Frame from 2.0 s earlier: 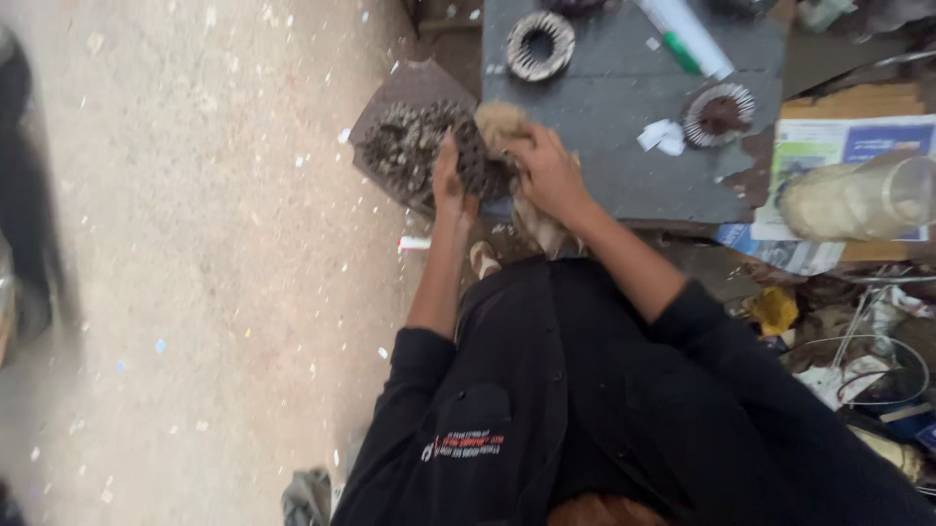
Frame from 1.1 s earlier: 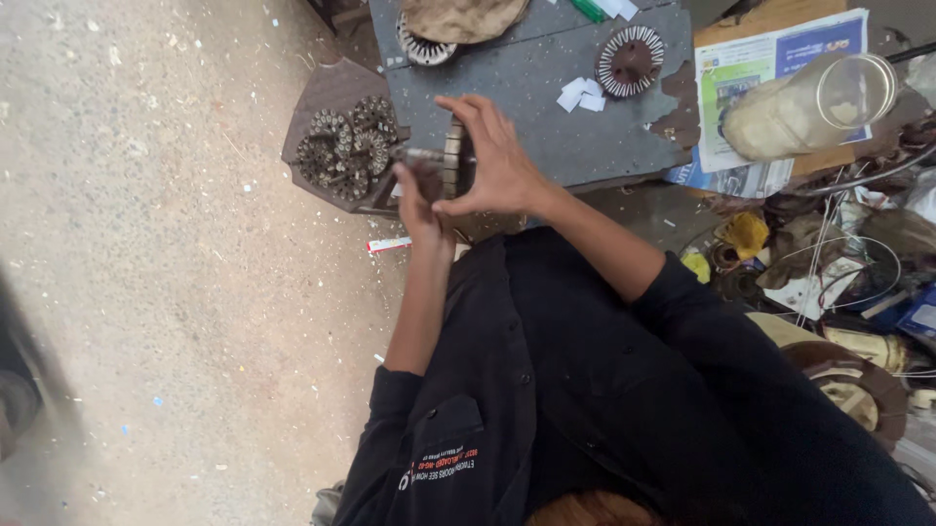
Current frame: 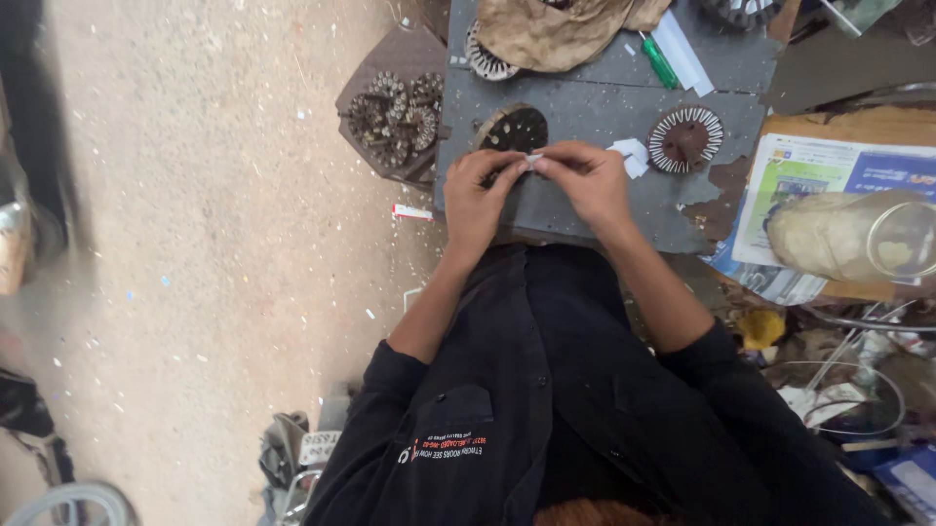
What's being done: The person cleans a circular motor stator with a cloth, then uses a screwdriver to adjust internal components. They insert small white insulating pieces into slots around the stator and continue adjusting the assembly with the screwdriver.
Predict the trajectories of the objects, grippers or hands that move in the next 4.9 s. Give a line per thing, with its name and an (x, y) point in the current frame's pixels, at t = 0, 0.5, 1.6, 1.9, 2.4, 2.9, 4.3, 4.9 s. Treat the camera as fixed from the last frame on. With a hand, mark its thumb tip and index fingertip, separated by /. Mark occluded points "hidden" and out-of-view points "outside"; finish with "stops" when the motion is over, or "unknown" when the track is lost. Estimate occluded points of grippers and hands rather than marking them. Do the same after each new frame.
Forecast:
dark slotted motor stator with shaft: (512, 136) (512, 136) (497, 161) (495, 163) (494, 173) (488, 172) (496, 165) (500, 160)
small white insulating piece: (532, 159) (523, 171) (508, 151) (516, 150) (522, 150) (519, 146) (531, 133) (534, 131)
left hand: (524, 164)/(517, 151) (524, 167)/(516, 164) (503, 157)/(504, 136) (502, 156)/(503, 135) (507, 159)/(496, 133) (516, 150)/(498, 122) (502, 142)/(503, 125) (503, 144)/(509, 132)
right hand: (544, 160)/(542, 148) (530, 182)/(528, 161) (518, 152)/(522, 139) (523, 149)/(528, 140) (633, 155)/(627, 138) (614, 177)/(610, 167) (529, 151)/(532, 140) (525, 146)/(530, 139)

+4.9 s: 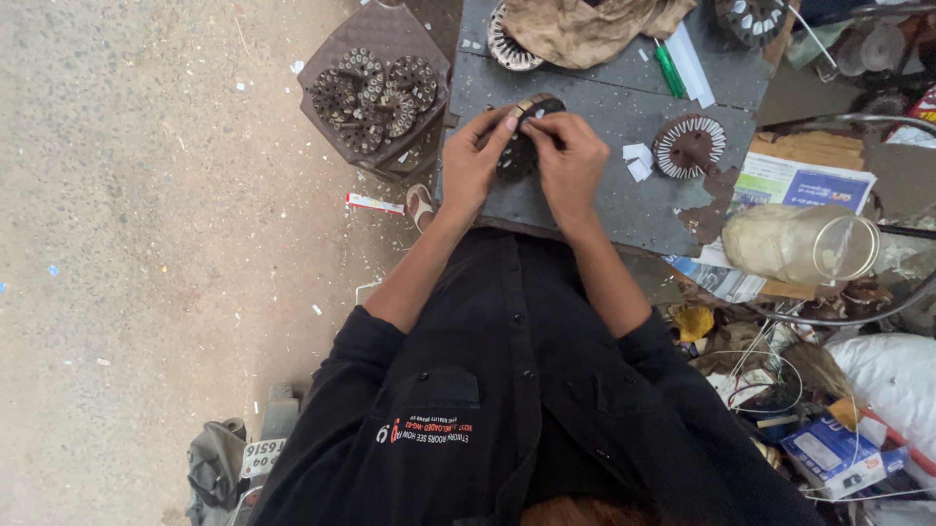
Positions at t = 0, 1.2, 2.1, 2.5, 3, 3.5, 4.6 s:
green-handled screwdriver: (668, 67) (668, 67) (668, 67) (668, 67) (668, 67) (668, 67) (534, 165)
small white insulating piece: (524, 123) hidden (536, 117) (541, 113) (539, 116) (530, 126) (529, 123)
small white insulating piece: hidden (609, 134) (541, 139) (523, 123) (524, 127) hidden (513, 130)
left hand: (509, 124)/(513, 112) (532, 135)/(516, 107) (505, 138)/(497, 117) (507, 125)/(515, 112) (515, 137)/(512, 112) stops
right hand: (531, 127)/(538, 120) (607, 137)/(612, 124) (542, 148)/(547, 137) (530, 129)/(535, 121) (539, 129)/(542, 120) (587, 146)/(589, 138) (539, 174)/(530, 142)

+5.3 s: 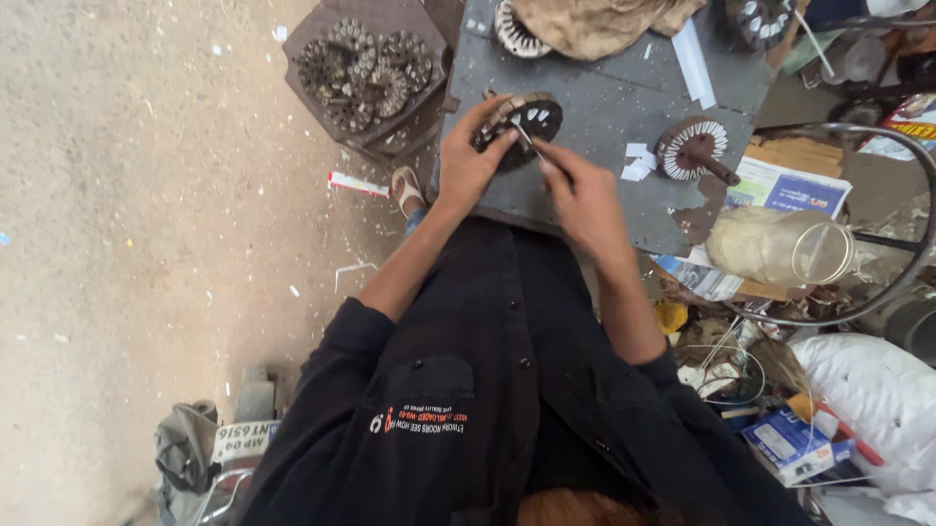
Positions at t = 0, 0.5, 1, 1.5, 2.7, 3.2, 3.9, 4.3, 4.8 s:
dark slotted motor stator with shaft: (519, 129) (527, 128) (530, 125) (522, 124) (525, 129) (532, 125) (532, 125) (536, 123) (538, 120)
green-handled screwdriver: (541, 155) (643, 81) (642, 95) (545, 144) (642, 45) stops
small white insulating piece: hidden hidden hidden hidden (631, 150) (583, 142) (515, 172) (528, 127) (532, 114)
left hand: (518, 132)/(507, 95) (523, 120)/(507, 95) (522, 130)/(506, 101) (511, 131)/(496, 102) (515, 126)/(503, 112) (526, 159)/(520, 142) (511, 166)/(507, 163) (513, 121)/(511, 106) (517, 113)/(519, 102)
right hand: (554, 168)/(546, 147) (651, 115)/(664, 86) (635, 119)/(654, 81) (552, 168)/(548, 140) (648, 149)/(642, 139) (588, 147)/(592, 132) (525, 181)/(522, 163) (539, 133)/(544, 120) (539, 121)/(545, 111)

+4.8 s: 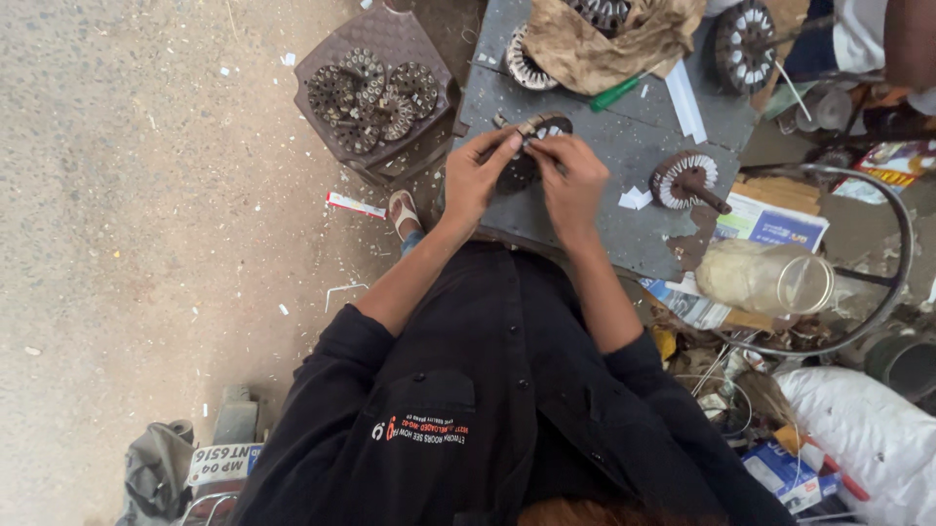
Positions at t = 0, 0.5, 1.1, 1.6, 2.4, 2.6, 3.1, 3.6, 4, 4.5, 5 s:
dark slotted motor stator with shaft: (532, 149) (524, 142) (539, 130) (555, 122) (546, 148) (546, 141) (546, 138) (546, 147) stops
green-handled screwdriver: (616, 92) (616, 92) (616, 92) (616, 92) (616, 92) (616, 92) (616, 92) (631, 92) (606, 186) (558, 176) (550, 152)
small white insulating piece: hidden hidden hidden (558, 150) (558, 149) (544, 137) (536, 133) hidden hidden hidden hidden
left hand: (512, 142)/(515, 131) (517, 135)/(507, 113) (541, 122)/(530, 98) (560, 146)/(561, 134) (518, 147)/(518, 130) (526, 137)/(529, 125) (525, 136)/(530, 123) (540, 141)/(528, 119) (539, 143)/(527, 118) (534, 145)/(525, 119) (535, 157)/(522, 111)
right hand: (533, 149)/(539, 140) (638, 196)/(641, 178) (610, 188)/(617, 176) (566, 154)/(565, 140) (561, 151)/(566, 142) (548, 141)/(555, 131) (545, 137)/(551, 129) (623, 85)/(643, 77) (603, 184)/(612, 159) (563, 191)/(558, 159) (560, 193)/(554, 154)

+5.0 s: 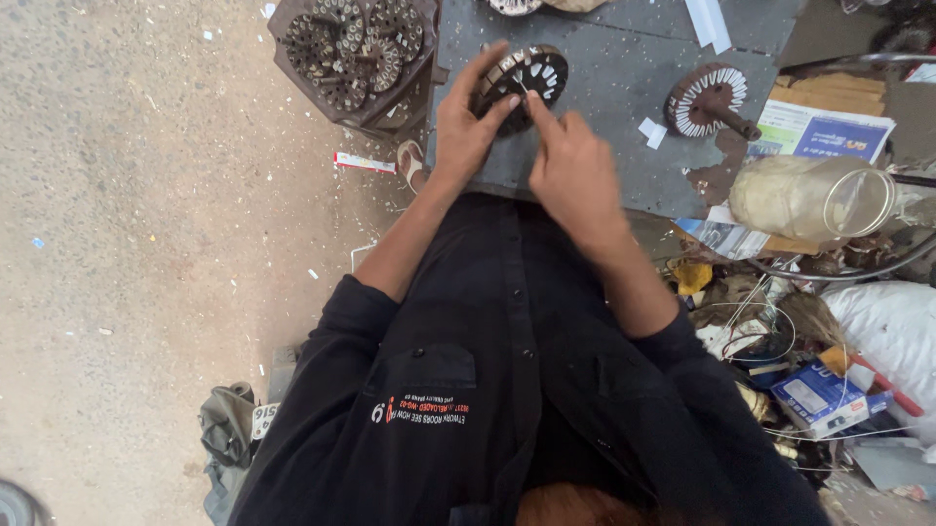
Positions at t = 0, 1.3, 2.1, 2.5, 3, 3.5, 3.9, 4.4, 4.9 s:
green-handled screwdriver: (529, 96) (590, 21) stops
small white insulating piece: (646, 127) (655, 137) (523, 78) (509, 70) (506, 70) (513, 79) (540, 119) (513, 151) (531, 95)
left hand: (517, 103)/(496, 49) (526, 123)/(518, 108) (482, 105)/(477, 84) (497, 86)/(499, 59) (497, 87)/(502, 58) (506, 85)/(514, 68) (508, 126)/(500, 104) (508, 148)/(505, 142) (483, 102)/(476, 81)
right hand: (548, 143)/(536, 98) (656, 145)/(663, 129) (528, 92)/(535, 73) (514, 85)/(515, 69) (511, 88)/(508, 75) (520, 94)/(516, 85) (543, 121)/(542, 98) (518, 150)/(517, 134) (528, 105)/(535, 92)

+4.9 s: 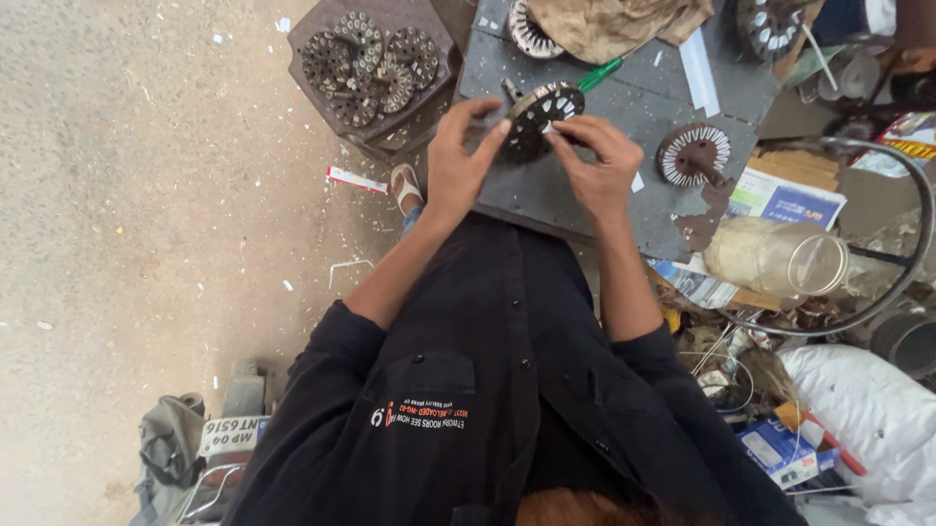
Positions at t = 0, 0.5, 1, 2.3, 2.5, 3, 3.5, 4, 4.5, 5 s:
small white insulating piece: (636, 183) (636, 183) (634, 180) (519, 181) (518, 166) (526, 109) (528, 106) (537, 118) (540, 162) (527, 184)
left hand: (503, 130)/(497, 110) (514, 112)/(522, 98) (536, 115)/(529, 91) (519, 175)/(514, 170) (514, 164)/(509, 160) (511, 114)/(520, 95) (509, 113)/(521, 94) (516, 114)/(527, 111) (535, 166)/(536, 154) (524, 175)/(520, 171)
right hand: (545, 137)/(553, 125) (545, 118)/(551, 107) (638, 174)/(643, 164) (526, 178)/(525, 165) (525, 166)/(524, 148) (524, 119)/(532, 108) (525, 122)/(530, 112) (545, 131)/(547, 115) (549, 171)/(554, 153) (535, 185)/(534, 169)

